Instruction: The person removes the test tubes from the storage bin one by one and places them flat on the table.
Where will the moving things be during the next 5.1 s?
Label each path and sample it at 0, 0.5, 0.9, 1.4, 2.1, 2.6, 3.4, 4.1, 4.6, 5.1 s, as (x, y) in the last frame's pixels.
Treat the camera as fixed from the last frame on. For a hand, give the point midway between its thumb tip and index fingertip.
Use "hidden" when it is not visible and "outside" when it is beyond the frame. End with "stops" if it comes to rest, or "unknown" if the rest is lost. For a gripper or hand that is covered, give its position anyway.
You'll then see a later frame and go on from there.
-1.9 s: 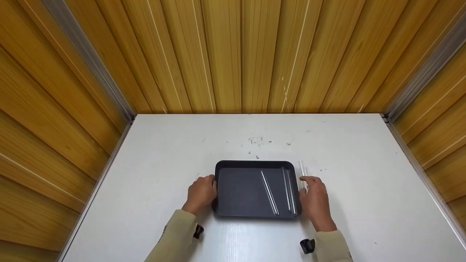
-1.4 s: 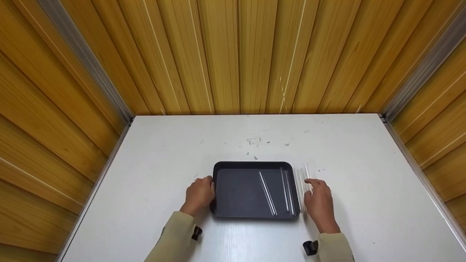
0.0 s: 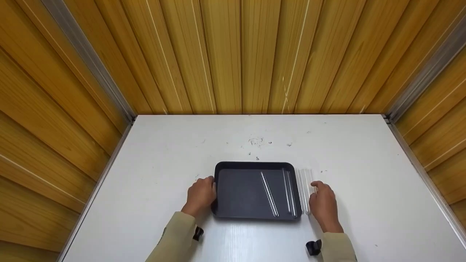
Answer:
clear glass test tube: (269, 194) (269, 194) (269, 194) (269, 194) (269, 194) (269, 194) (270, 189) (283, 185) (296, 184) (309, 186)
right hand: (318, 190) (314, 188) (311, 187) (303, 186) (287, 185) (272, 191) (272, 188) (285, 184) (300, 184) (314, 187)

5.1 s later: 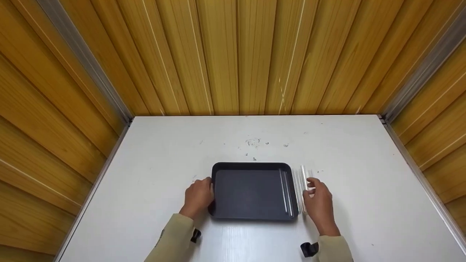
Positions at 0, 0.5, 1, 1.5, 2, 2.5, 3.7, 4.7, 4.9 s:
clear glass test tube: (306, 186) (312, 190) stops
right hand: (310, 187) (315, 190) (315, 188) (313, 187) (310, 187) (305, 187) (278, 186) (276, 192) (275, 190)

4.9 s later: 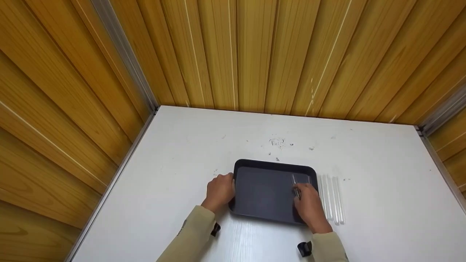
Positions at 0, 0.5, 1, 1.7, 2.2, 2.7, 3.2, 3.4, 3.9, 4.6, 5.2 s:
clear glass test tube: (298, 194) (304, 192) (317, 192) (332, 197) (334, 201) stops
right hand: (298, 194) (305, 191) (319, 192) (337, 195) (336, 193) (332, 192) (323, 190) (318, 189) (304, 190) (302, 199) (305, 195)

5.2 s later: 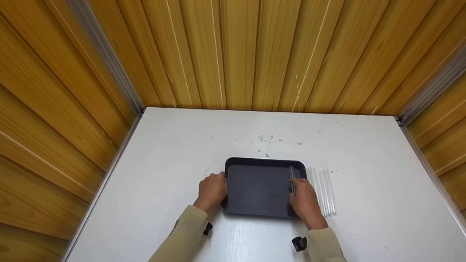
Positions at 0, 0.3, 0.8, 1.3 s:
clear glass test tube: (294, 188) (299, 184) (317, 183) (329, 190)
right hand: (295, 189) (302, 186) (318, 186) (332, 190)

